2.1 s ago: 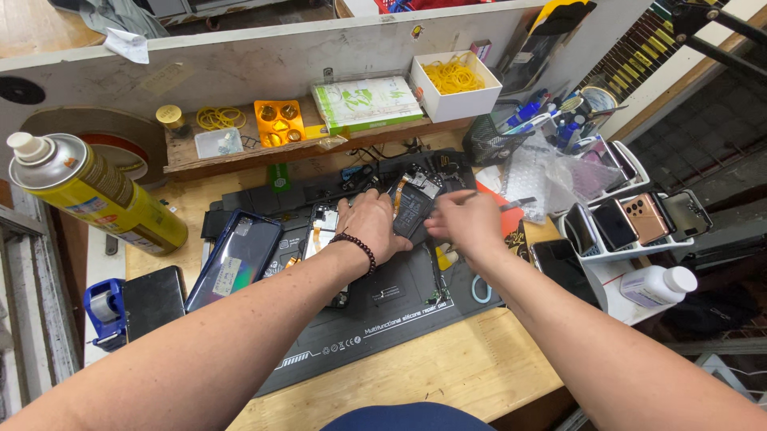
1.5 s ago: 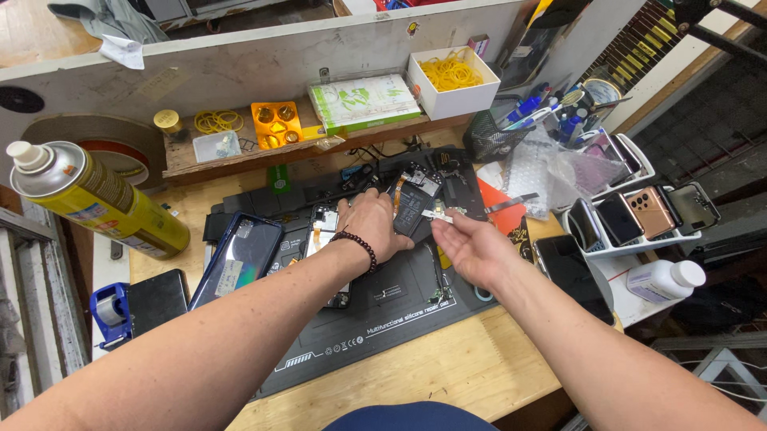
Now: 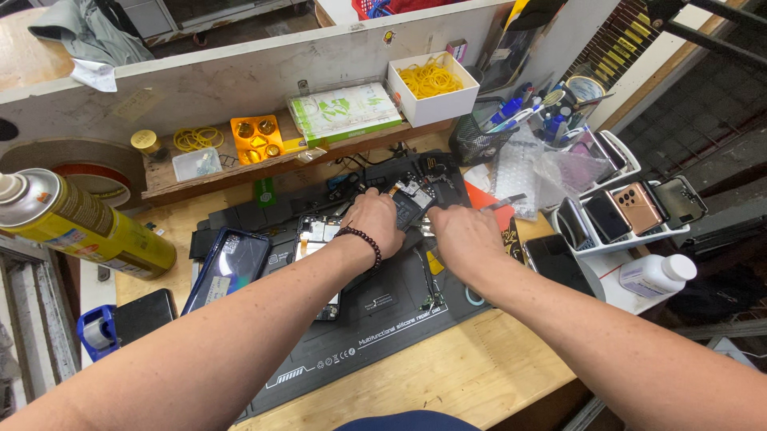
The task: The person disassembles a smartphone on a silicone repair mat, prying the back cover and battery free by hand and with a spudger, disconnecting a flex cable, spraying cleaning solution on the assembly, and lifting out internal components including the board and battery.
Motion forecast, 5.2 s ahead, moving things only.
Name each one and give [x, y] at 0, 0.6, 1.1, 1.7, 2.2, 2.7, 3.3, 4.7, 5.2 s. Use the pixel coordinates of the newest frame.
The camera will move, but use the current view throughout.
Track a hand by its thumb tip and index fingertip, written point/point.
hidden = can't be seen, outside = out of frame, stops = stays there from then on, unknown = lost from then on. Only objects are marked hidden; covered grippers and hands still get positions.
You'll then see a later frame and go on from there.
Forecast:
blue phone chassis with black battery: [406, 206] [407, 206] [403, 207] [412, 211] [414, 218] [416, 218] [413, 214] [412, 210] [409, 208]
flat metal pry tool: [428, 229] [424, 228] [416, 224] [437, 253] [444, 261] [430, 249] [431, 237] hidden [427, 201]
left hand: [397, 238]/[382, 213] [403, 235]/[385, 207] [405, 238]/[381, 211] [411, 244]/[392, 201] [406, 249]/[393, 218] [407, 249]/[392, 225] [416, 257]/[390, 222] [415, 237]/[384, 216] [416, 233]/[385, 220]
right hand: [440, 240]/[440, 230] [430, 228]/[431, 225] [425, 235]/[439, 232] [426, 253]/[428, 266] [431, 256]/[428, 270] [433, 256]/[440, 270] [441, 251]/[448, 244] [434, 228]/[445, 220] [430, 218]/[442, 218]

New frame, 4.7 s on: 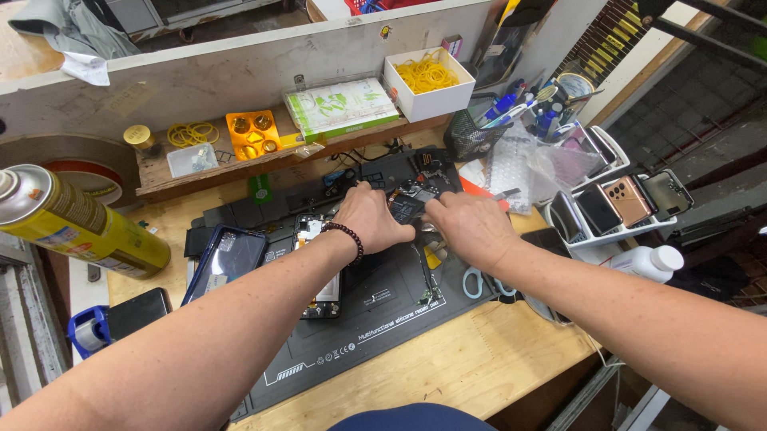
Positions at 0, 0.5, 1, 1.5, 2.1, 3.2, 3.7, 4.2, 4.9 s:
flat metal pry tool: hidden [422, 197] [424, 230] [423, 240] [427, 234] [418, 239] [419, 237] stops
left hand: [410, 233]/[379, 213] [412, 229]/[380, 217] [406, 245]/[382, 215] [403, 253]/[384, 218] [410, 256]/[386, 214] [402, 257]/[381, 215] [403, 256]/[381, 216] stops
right hand: [429, 224]/[440, 216] [425, 214]/[437, 214] [430, 232]/[434, 242] [429, 248]/[434, 261] [432, 242]/[436, 249] [424, 242]/[424, 245] [426, 241]/[425, 239] [427, 240]/[427, 245] [422, 233]/[422, 237]

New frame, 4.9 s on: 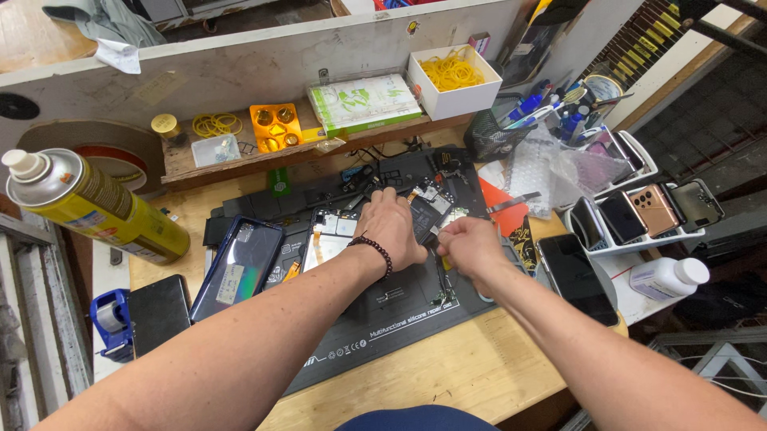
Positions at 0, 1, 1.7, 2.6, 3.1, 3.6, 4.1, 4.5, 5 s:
flat metal pry tool: [436, 232] [436, 227] [440, 225] hidden hidden hidden [439, 232] [446, 221] [382, 241]
left hand: [420, 251]/[401, 214] [416, 253]/[398, 211] [416, 255]/[396, 213] [421, 249]/[401, 210] [421, 249]/[402, 213] [425, 250]/[404, 215] [416, 261]/[397, 213] [427, 232]/[410, 208] [389, 237]/[391, 255]
right hand: [438, 233]/[438, 238] [442, 226]/[443, 230] [444, 222]/[443, 226] [441, 231]/[445, 236] [441, 227]/[445, 235] [444, 228]/[448, 236] [435, 241]/[439, 251] [458, 226]/[453, 240] [394, 256]/[394, 265]

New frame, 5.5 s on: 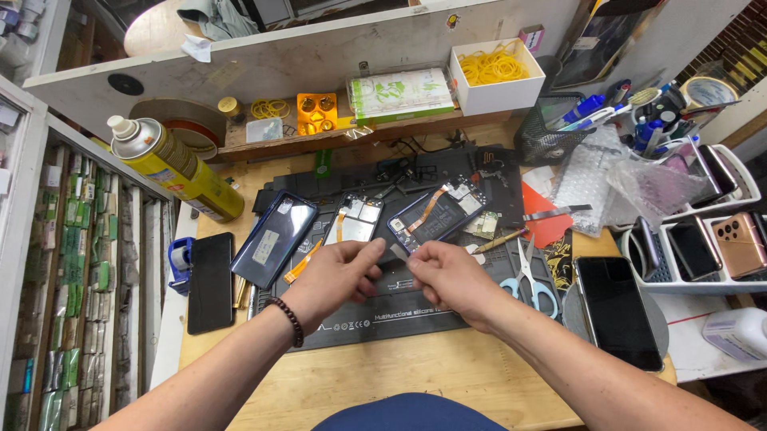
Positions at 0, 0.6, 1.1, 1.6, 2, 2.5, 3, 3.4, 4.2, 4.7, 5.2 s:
blue phone chassis with black battery: [435, 214] [435, 214] [435, 214] [435, 214] [435, 214] [435, 214] [435, 214] [435, 214] [469, 223] [515, 235] [541, 298]
flat metal pry tool: [403, 255] [452, 257] [440, 265] [482, 264] [483, 238] [507, 212] [482, 200] [422, 283] [445, 301] stops
left hand: [378, 248]/[382, 260] [344, 261]/[350, 262] [348, 252]/[347, 243] [361, 254]/[364, 244] [405, 239]/[404, 226] [443, 222]/[439, 213] [399, 204]/[399, 197] [323, 228]/[324, 228] [365, 247]/[362, 226] [439, 228]/[441, 226] [456, 275]/[456, 271]
right hand: [411, 263]/[412, 273] [451, 269]/[454, 278] [439, 276]/[444, 287] [469, 273]/[473, 286] [481, 251]/[483, 250] [493, 217]/[493, 223] [473, 208]/[478, 214] [429, 295]/[430, 283] [492, 253]/[499, 249] [556, 275]/[553, 265] [574, 340]/[572, 332]

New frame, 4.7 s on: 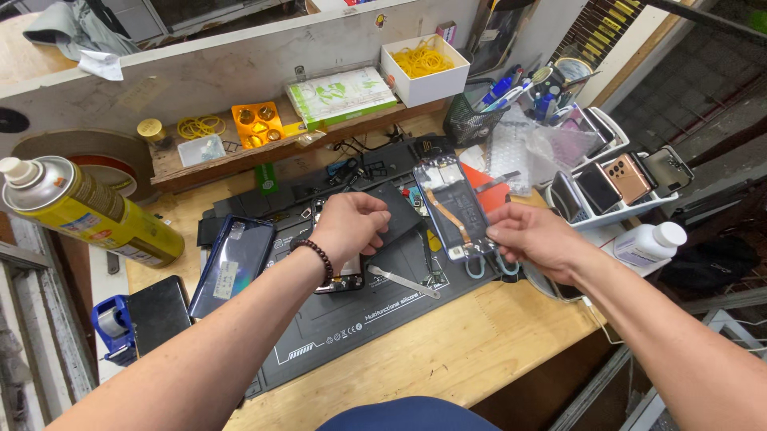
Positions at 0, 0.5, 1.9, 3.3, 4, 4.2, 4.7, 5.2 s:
blue phone chassis with black battery: [453, 206] [484, 257] [495, 223] stops
green motherboard with metal shields: [435, 203] [435, 203] [381, 175] [342, 195] [335, 205] [334, 207] [333, 196] [326, 200]
small green charging board with antenna wire: [433, 280] [433, 280] hidden [312, 272] [308, 272] [308, 277] [300, 279] [319, 278]
left hand: [385, 216]/[386, 214] [410, 255]/[408, 253] [375, 189]/[378, 174] [323, 225]/[327, 228] [319, 226]/[322, 222] [318, 232]/[321, 228] [317, 232]/[311, 221] [333, 204]/[340, 208]
right hand: [491, 234]/[486, 227] [515, 285]/[511, 280] [382, 191]/[391, 185] [360, 196]/[363, 188] [354, 202]/[359, 195] [351, 203]/[357, 196] [354, 190]/[360, 188] [338, 169]/[345, 173]

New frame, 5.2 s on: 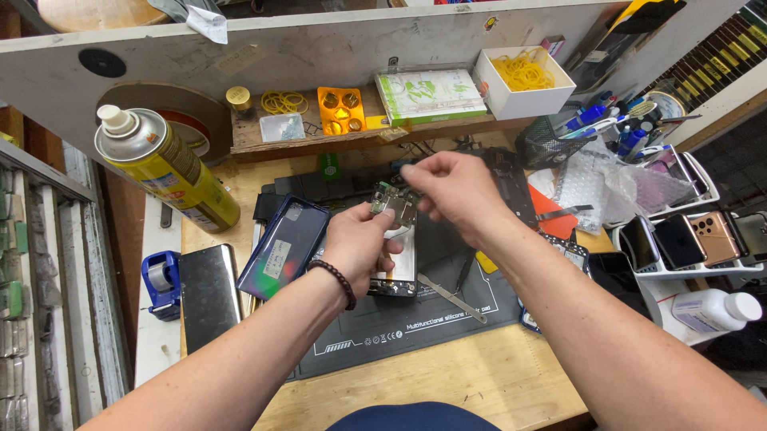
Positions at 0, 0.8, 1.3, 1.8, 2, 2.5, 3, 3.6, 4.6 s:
phone frame with silver bay and orange flex cable: [398, 251] [398, 251] [398, 251] [398, 251] [398, 251] [398, 251] [398, 251] [397, 248] [417, 242]
green motherboard with metal shields: [394, 205] [397, 205] [396, 205] [395, 207] [394, 206] [394, 207] [397, 208] [400, 210] [421, 193]
small green charging board with antenna wire: [370, 282] [399, 287] [400, 286] [400, 286] [400, 286] [400, 286] [400, 286] [400, 286] [411, 301]
left hand: [395, 208]/[399, 212] [392, 239]/[395, 241] [369, 219]/[369, 203] [373, 231]/[370, 212] [373, 231]/[371, 214] [363, 210]/[369, 196] [376, 195]/[381, 198] [392, 212]/[385, 200] [403, 196]/[416, 190]
right hand: [409, 174]/[413, 178] [415, 203]/[416, 199] [413, 205]/[417, 201] [412, 204]/[415, 203] [410, 204]/[414, 202] [411, 209]/[413, 199] [416, 209]/[417, 200] [409, 210]/[415, 200] [425, 191]/[420, 194]

